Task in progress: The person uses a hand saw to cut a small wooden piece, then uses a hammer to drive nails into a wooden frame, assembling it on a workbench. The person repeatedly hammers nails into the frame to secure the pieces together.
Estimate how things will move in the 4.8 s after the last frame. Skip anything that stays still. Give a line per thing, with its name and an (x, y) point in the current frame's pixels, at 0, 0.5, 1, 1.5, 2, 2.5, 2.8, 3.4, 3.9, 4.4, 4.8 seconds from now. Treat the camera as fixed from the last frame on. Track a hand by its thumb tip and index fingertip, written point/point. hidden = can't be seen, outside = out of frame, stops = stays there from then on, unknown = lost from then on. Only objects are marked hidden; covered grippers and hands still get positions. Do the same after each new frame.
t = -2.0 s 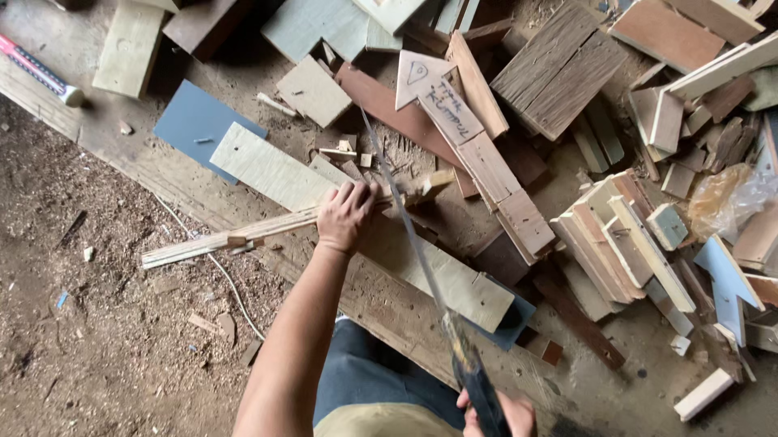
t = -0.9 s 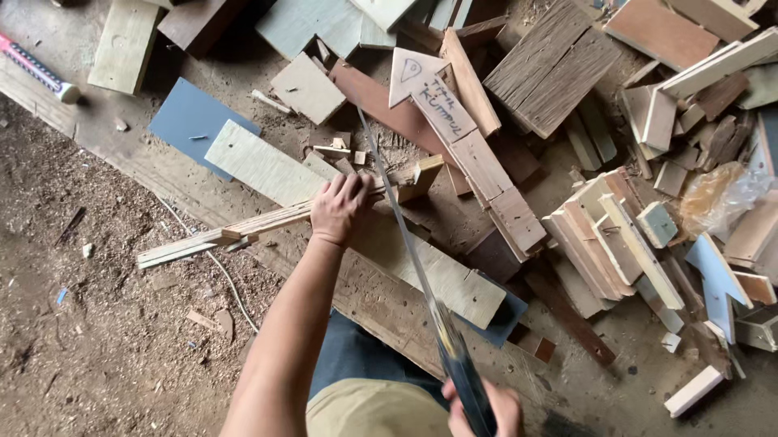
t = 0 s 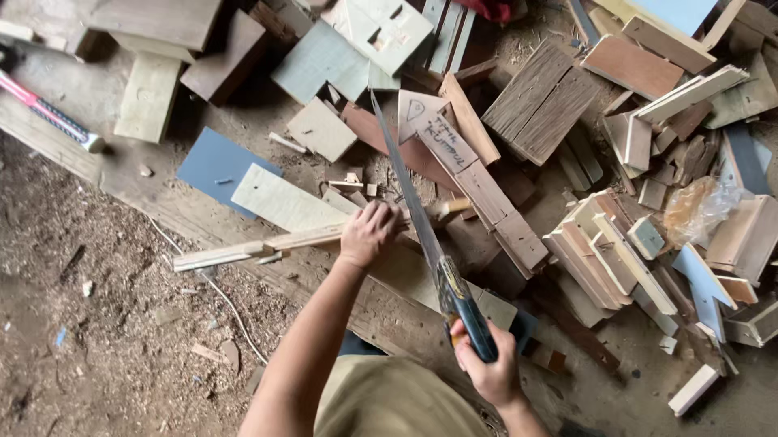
hand saw with black and yellow handle: (429, 243) (424, 249) (424, 243) (431, 244) (442, 269) (457, 286) (426, 244) (435, 258) (458, 292) (466, 302) (443, 255)
long wooden strip with small nailed blocks: (319, 235) (315, 247) (323, 275) (328, 265) (328, 270) (333, 269) (330, 273) (325, 263) (329, 263) (331, 266) (328, 269)
left hand: (384, 225)/(395, 203) (399, 234)/(392, 215) (405, 235)/(391, 221) (382, 240)/(399, 214) (385, 237)/(398, 216) (390, 240)/(401, 220) (393, 235)/(399, 220) (392, 237)/(395, 222) (388, 233)/(394, 213) (396, 231)/(397, 214) (394, 230)/(397, 219)
right hand: (455, 338)/(449, 330) (465, 349)/(458, 340) (484, 362)/(478, 352) (483, 349)/(477, 339) (495, 375)/(490, 366) (520, 397)/(513, 386) (481, 349)/(474, 344) (483, 351)/(476, 354) (526, 411)/(519, 400) (540, 433)/(529, 410) (510, 360)/(502, 361)

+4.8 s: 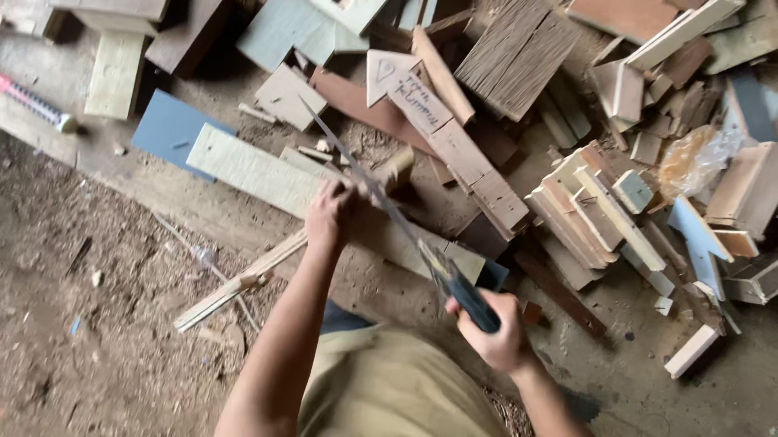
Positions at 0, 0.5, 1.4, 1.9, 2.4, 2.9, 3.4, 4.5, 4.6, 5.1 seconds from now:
hand saw with black and yellow handle: (401, 222) (429, 248) (449, 176) (442, 160) stops
long wooden strip with small nailed blocks: (292, 245) (292, 247) (281, 309) (292, 274) (301, 272) (305, 269) (289, 277) (326, 294) (328, 278) (324, 234)
left hand: (355, 204)/(357, 193) (358, 208)/(353, 193) (346, 272)/(345, 255) (369, 278)/(365, 258) (383, 272)/(365, 266) (377, 284)/(368, 276) (386, 266)/(376, 267) (209, 248)/(285, 242) (176, 244)/(246, 217) (202, 185)/(260, 177)
right hand: (458, 312)/(450, 313) (493, 356)/(490, 345) (480, 286)/(475, 248) (389, 266)/(402, 245) (403, 271)/(410, 257) (411, 278)/(415, 260) (410, 278)/(424, 258) (387, 346)/(393, 290) (388, 360)/(392, 293) (392, 296)/(398, 271)

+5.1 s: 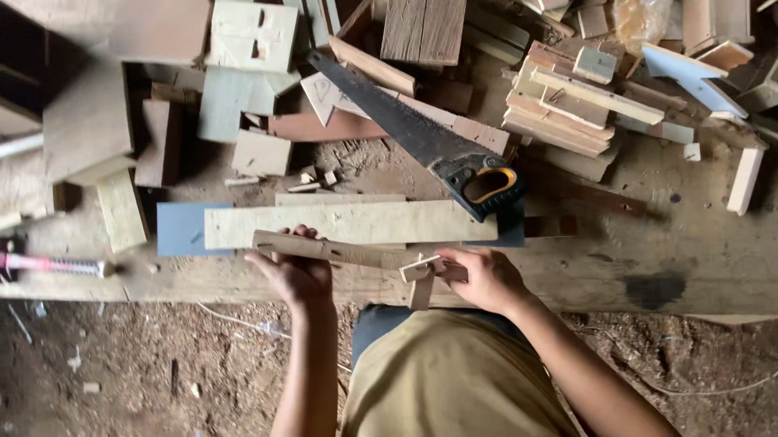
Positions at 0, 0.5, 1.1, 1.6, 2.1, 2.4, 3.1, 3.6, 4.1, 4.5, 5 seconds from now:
long wooden strip with small nailed blocks: (359, 255) (342, 214) (331, 197) (326, 194) (326, 202) (332, 196) (332, 236) (339, 294) (322, 350) (212, 365) (124, 336)
left hand: (241, 262)/(283, 233) (366, 256)/(372, 246) (342, 246)/(354, 266) (344, 240)/(351, 262) (359, 250)/(366, 258) (334, 244)/(333, 233) (366, 247)/(351, 246) (351, 269)/(347, 273) (347, 370)/(324, 322) (226, 373)/(225, 360) (125, 319)/(134, 326)
right hand: (443, 281)/(438, 256) (399, 272)/(409, 248) (358, 279)/(375, 257) (356, 269)/(372, 255) (375, 270)/(382, 245) (401, 258)/(405, 230) (398, 286)/(399, 257) (406, 292)/(409, 256) (396, 316)/(403, 285) (263, 350)/(282, 323) (174, 311)/(207, 313)

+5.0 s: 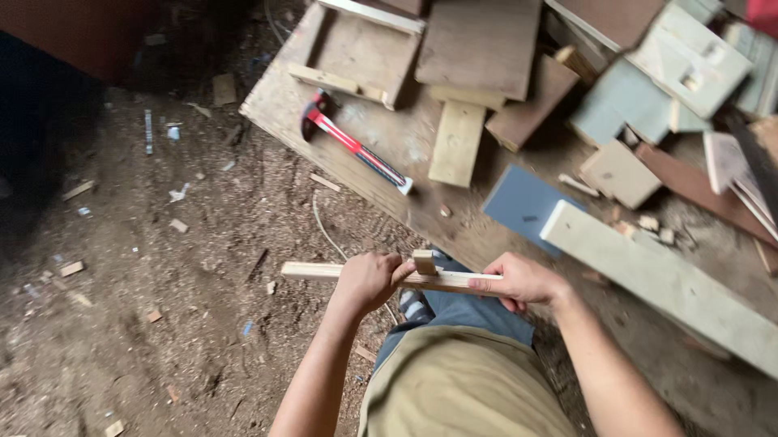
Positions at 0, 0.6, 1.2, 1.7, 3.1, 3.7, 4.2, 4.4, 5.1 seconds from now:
long wooden strip with small nailed blocks: (393, 278) (327, 181) (319, 68) (348, 97) (341, 118) (373, 109) (382, 113) (384, 111) (390, 115)
red claw hammer: (353, 144) (364, 120) (383, 169) (387, 172) (379, 145) (396, 163) (411, 156) (423, 143) (428, 160)
left hand: (418, 267)/(396, 271) (337, 199)/(325, 177) (324, 83)/(324, 71) (354, 95)/(354, 95) (347, 139)/(351, 122) (376, 131)/(375, 118) (408, 103)/(386, 113) (407, 100)/(395, 107) (408, 108)/(393, 114)
right hand: (470, 285)/(487, 300) (396, 163)/(400, 150) (390, 202)/(409, 191) (399, 219)/(416, 207) (380, 183)/(393, 189) (394, 197)/(410, 202) (406, 189)/(420, 194) (417, 184)/(427, 188) (423, 191)/(430, 201)

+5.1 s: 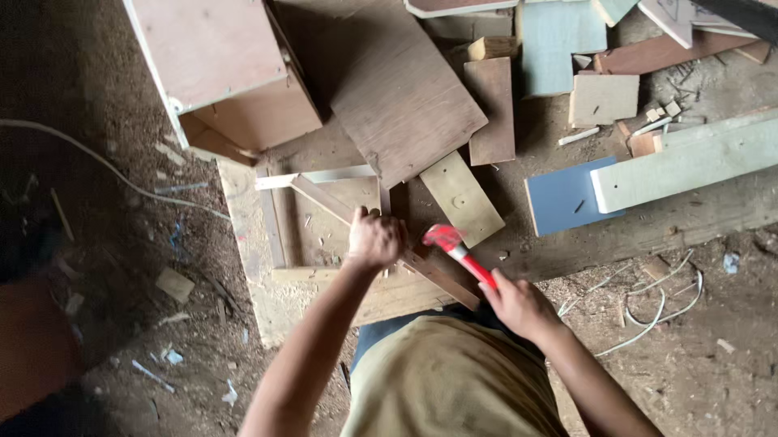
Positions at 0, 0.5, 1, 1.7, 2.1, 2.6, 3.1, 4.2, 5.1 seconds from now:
long wooden strip with small nailed blocks: (385, 242) (389, 242) (390, 246) (385, 238) (385, 245) (388, 242) (392, 279) (393, 283) (403, 289)
red claw hammer: (474, 267) (486, 261) (487, 259) (478, 249) (469, 268) (491, 265) (504, 290) (464, 287) (487, 287)
left hand: (398, 225)/(384, 236) (395, 205)/(380, 197) (394, 212)/(380, 200) (396, 214)/(384, 200) (397, 214)/(384, 199) (398, 257)/(401, 236) (397, 294)/(387, 286) (398, 295)/(386, 264) (411, 300)/(381, 266)
right hand: (484, 285)/(494, 285) (497, 281)/(504, 279) (496, 271)/(503, 268) (497, 271)/(502, 267) (480, 278)/(490, 272) (500, 285)/(504, 292) (510, 314)/(514, 311) (470, 307)/(479, 290) (480, 313)/(485, 302)

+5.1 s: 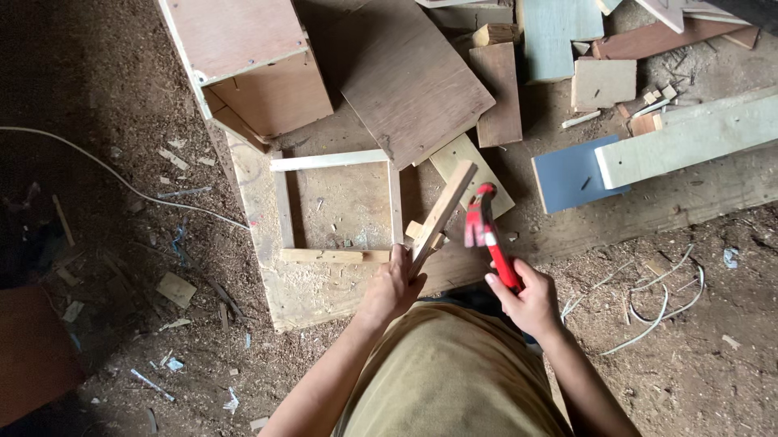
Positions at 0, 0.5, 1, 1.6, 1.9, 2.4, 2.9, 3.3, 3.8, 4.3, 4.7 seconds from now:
long wooden strip with small nailed blocks: (413, 265) (381, 251) (384, 252) (391, 250) (390, 250) (391, 246) (400, 248) (402, 239) stops
red claw hammer: (497, 254) (482, 260) (469, 260) (479, 253) (493, 262) (487, 255) (492, 258) (477, 264) (479, 254) (487, 250) (491, 244)
left hand: (421, 274)/(391, 244) (386, 261)/(373, 260) (388, 257)/(375, 261) (391, 254)/(381, 258) (389, 249)/(380, 248) (389, 246)/(383, 246) (399, 246)/(392, 244) stops
right hand: (491, 280)/(496, 269) (491, 276)/(493, 262) (476, 277)/(479, 272) (484, 272)/(493, 273) (495, 281)/(500, 278) (488, 272)/(490, 261) (494, 270)/(499, 265) (477, 274)/(484, 275) (478, 265)/(486, 266) (491, 268)/(499, 268) (491, 263)/(501, 265)

